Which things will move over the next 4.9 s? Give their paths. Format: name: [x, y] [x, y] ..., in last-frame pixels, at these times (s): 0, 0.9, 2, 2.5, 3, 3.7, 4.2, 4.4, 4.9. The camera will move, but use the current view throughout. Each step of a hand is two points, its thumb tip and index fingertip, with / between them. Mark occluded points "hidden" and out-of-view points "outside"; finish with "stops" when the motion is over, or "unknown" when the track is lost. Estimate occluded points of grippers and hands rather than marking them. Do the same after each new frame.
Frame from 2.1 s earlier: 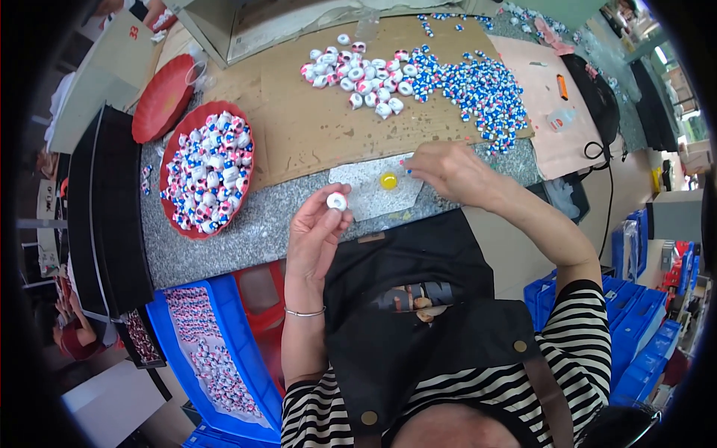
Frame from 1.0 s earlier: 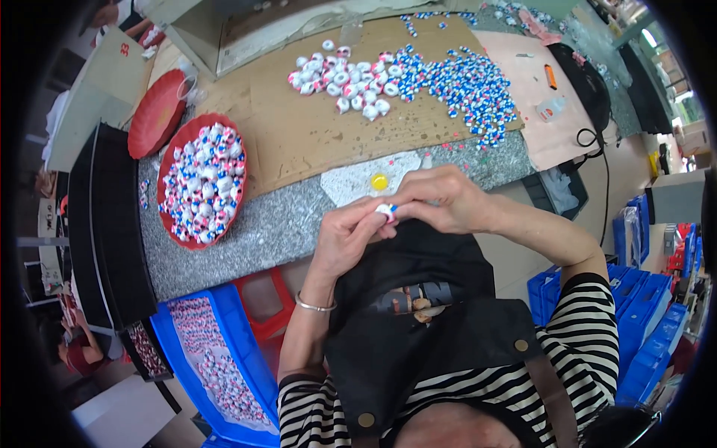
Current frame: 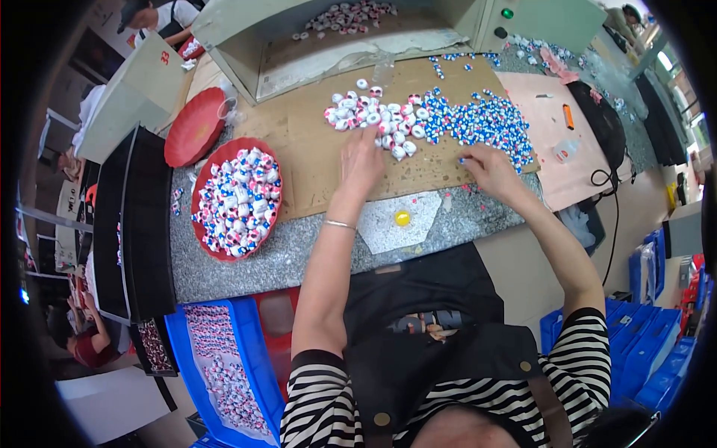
white and pink toy head: hidden [374, 227] [408, 244] [240, 188] hidden hidden hidden hidden hidden
small blue and white toy body: [462, 160] [433, 198] [417, 242] hidden hidden hidden hidden hidden hidden
white and pink toy head: hidden hidden hidden hidden hidden [358, 239] [372, 232] [387, 229] [402, 239]
small blue and white toy body: hidden hidden hidden hidden [462, 145] [412, 215] [406, 217] [406, 218] [410, 237]
left hand: [378, 146]/[375, 134] [376, 239]/[374, 217] [406, 246]/[418, 237] [250, 195]/[241, 175] [406, 160]/[402, 147] [362, 249]/[356, 226] [377, 243]/[370, 224] [392, 241]/[384, 221] [401, 244]/[413, 229]
right hand: [466, 167]/[463, 159] [443, 197]/[443, 191] [421, 243]/[415, 238] [469, 146]/[463, 138] [465, 153]/[465, 143] [427, 219]/[418, 211] [419, 221]/[414, 215] [414, 224]/[409, 217] [413, 242]/[406, 232]

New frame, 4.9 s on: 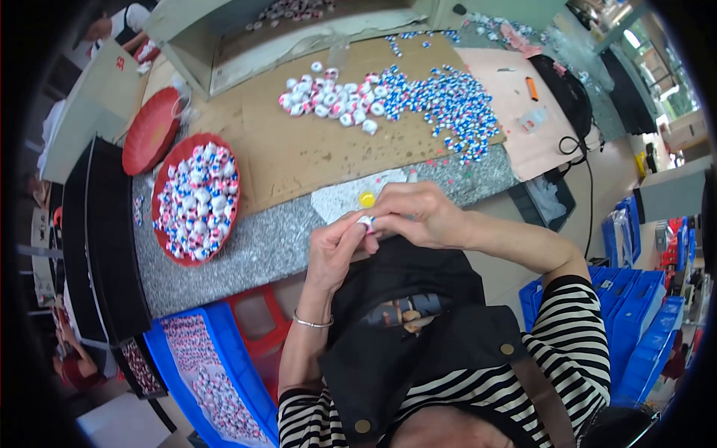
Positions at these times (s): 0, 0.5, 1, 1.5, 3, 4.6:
white and pink toy head: [370, 127] [370, 127] [346, 172] [321, 223] [284, 200] hidden
small blue and white toy body: hidden [429, 132] [420, 134] [403, 157] [290, 190] hidden
left hand: [365, 229]/[376, 212] [224, 194]/[211, 171] [367, 134]/[366, 122] [328, 232]/[321, 210] [285, 209]/[284, 192] [334, 233]/[327, 209]
right hand: [378, 225]/[369, 216] [437, 136]/[427, 127] [423, 139]/[418, 134] [408, 158]/[408, 153] [431, 174]/[426, 161] [391, 189]/[385, 181]

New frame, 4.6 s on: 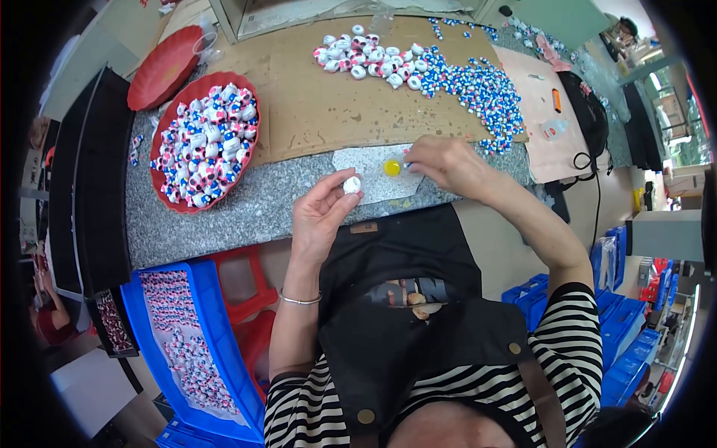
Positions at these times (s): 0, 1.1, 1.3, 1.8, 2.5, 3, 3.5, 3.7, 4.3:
white and pink toy head: [352, 186] [397, 192] [349, 178] hidden hidden hidden hidden hidden hidden
small blue and white toy body: [407, 165] [404, 188] [363, 175] hidden hidden hidden hidden hidden hidden
left hand: [355, 196]/[352, 170] [392, 193]/[406, 181] [344, 183]/[350, 164] [205, 157]/[198, 140] [179, 164]/[174, 144] [363, 132]/[358, 118] [392, 86]/[390, 74] [382, 85]/[383, 72] [365, 138]/[367, 115]
right hand: [420, 163]/[414, 154] [409, 196]/[407, 190] [372, 190]/[360, 173] [238, 163]/[217, 151] [275, 148]/[262, 123] [482, 114]/[479, 108] [464, 115]/[458, 105] [467, 118]/[463, 112] [459, 126]/[460, 126]

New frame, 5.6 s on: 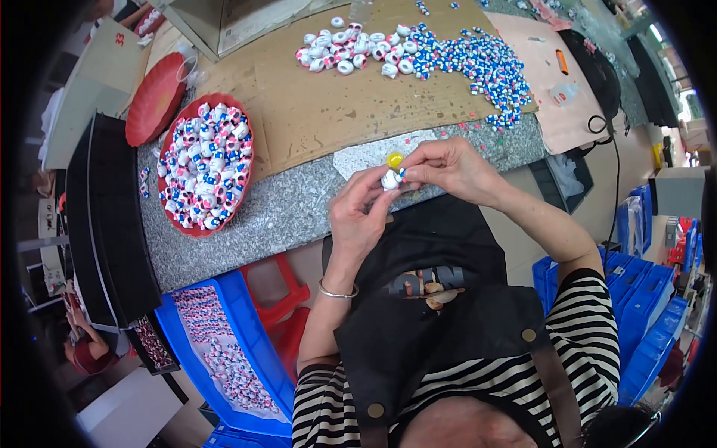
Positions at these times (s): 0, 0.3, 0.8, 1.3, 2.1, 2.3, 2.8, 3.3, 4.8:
white and pink toy head: [390, 180] [401, 195] [388, 177] [397, 179] [221, 164] hidden hidden hidden hidden
small blue and white toy body: [400, 174] [411, 192] [400, 175] hidden hidden hidden hidden hidden hidden
white and pink toy head: hidden hidden hidden hidden hidden hidden [386, 71] [369, 160] [370, 175]
small blue and white toy body: hidden hidden hidden hidden [489, 118] [478, 112] [451, 100] [456, 104] [396, 157]
left hand: [391, 192]/[386, 168] [395, 197]/[405, 177] [389, 185]/[394, 157] [402, 188]/[401, 160] [235, 167]/[216, 146] [277, 134]/[264, 106] [390, 79]/[383, 69] [366, 173]/[365, 143] [376, 187]/[367, 165]
right hand: [409, 176]/[400, 174] [418, 194]/[409, 187] [407, 181]/[394, 166] [400, 151]/[401, 149] [491, 126]/[491, 117] [489, 130]/[488, 122] [453, 105]/[448, 96] [464, 109]/[457, 104] [407, 161]/[400, 156]

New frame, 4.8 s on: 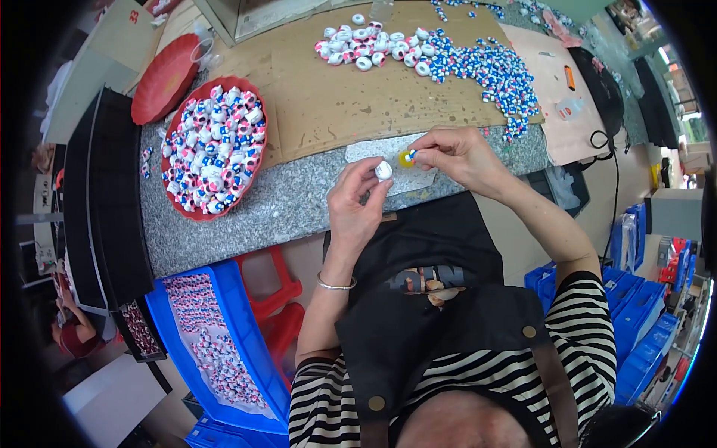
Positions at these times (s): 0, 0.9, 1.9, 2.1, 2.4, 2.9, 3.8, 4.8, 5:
white and pink toy head: [383, 170] [208, 137] hidden hidden hidden hidden hidden hidden hidden
white and pink toy head: hidden hidden [348, 112] [347, 174] [354, 183] [410, 174] hidden hidden hidden
small blue and white toy body: hidden hidden [462, 112] [416, 152] [418, 157] [422, 166] hidden hidden hidden
white and pink toy head: hidden hidden [411, 76] [411, 76] [411, 76] [411, 76] [411, 76] [357, 169] [357, 171]
left hand: [388, 182]/[382, 160] [215, 141]/[201, 121] [352, 118]/[350, 107] [344, 182]/[340, 155] [360, 198]/[351, 168] [409, 187]/[410, 162] [341, 104]/[338, 83] [365, 184]/[356, 157] [362, 187]/[351, 160]
right hand: [422, 159]/[415, 153] [514, 146]/[506, 136] [462, 118]/[460, 113] [436, 156]/[426, 147] [430, 166]/[411, 156] [428, 170]/[420, 163] [489, 109]/[484, 103] [440, 148]/[436, 141] [422, 161]/[414, 155]

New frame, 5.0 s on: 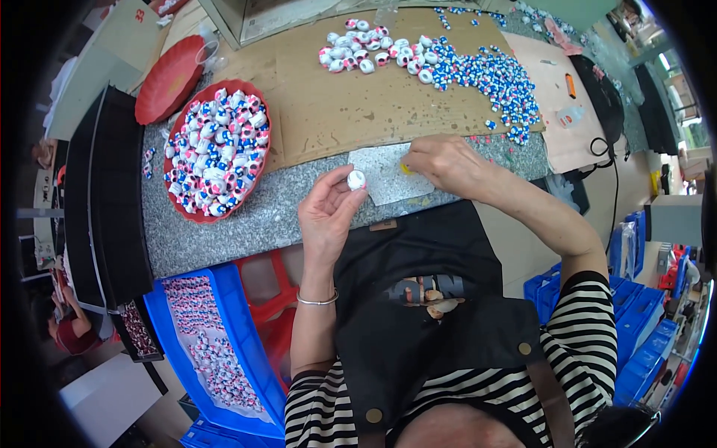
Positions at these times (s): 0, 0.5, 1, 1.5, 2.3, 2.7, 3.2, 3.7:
white and pink toy head: [356, 179] [385, 176] [411, 190] hidden hidden hidden hidden hidden
small blue and white toy body: [418, 152] [410, 161] [418, 190] hidden hidden hidden hidden hidden
white and pink toy head: hidden hidden hidden hidden [364, 147] [364, 175] [365, 189] [404, 188]
small blue and white toy body: hidden hidden hidden [435, 91] [450, 106] [459, 115] [440, 142] [414, 180]
left hand: [362, 195]/[351, 168] [390, 189]/[383, 167] [404, 198]/[416, 187] [301, 112]/[294, 88] [355, 145]/[362, 129] [359, 181]/[361, 159] [372, 201]/[363, 175] [405, 199]/[406, 173]
right hand: [421, 169]/[413, 163] [418, 169]/[412, 161] [420, 194]/[412, 185] [441, 96]/[440, 90] [465, 118]/[459, 113] [460, 122]/[459, 114] [418, 168]/[413, 163] [421, 187]/[414, 179]

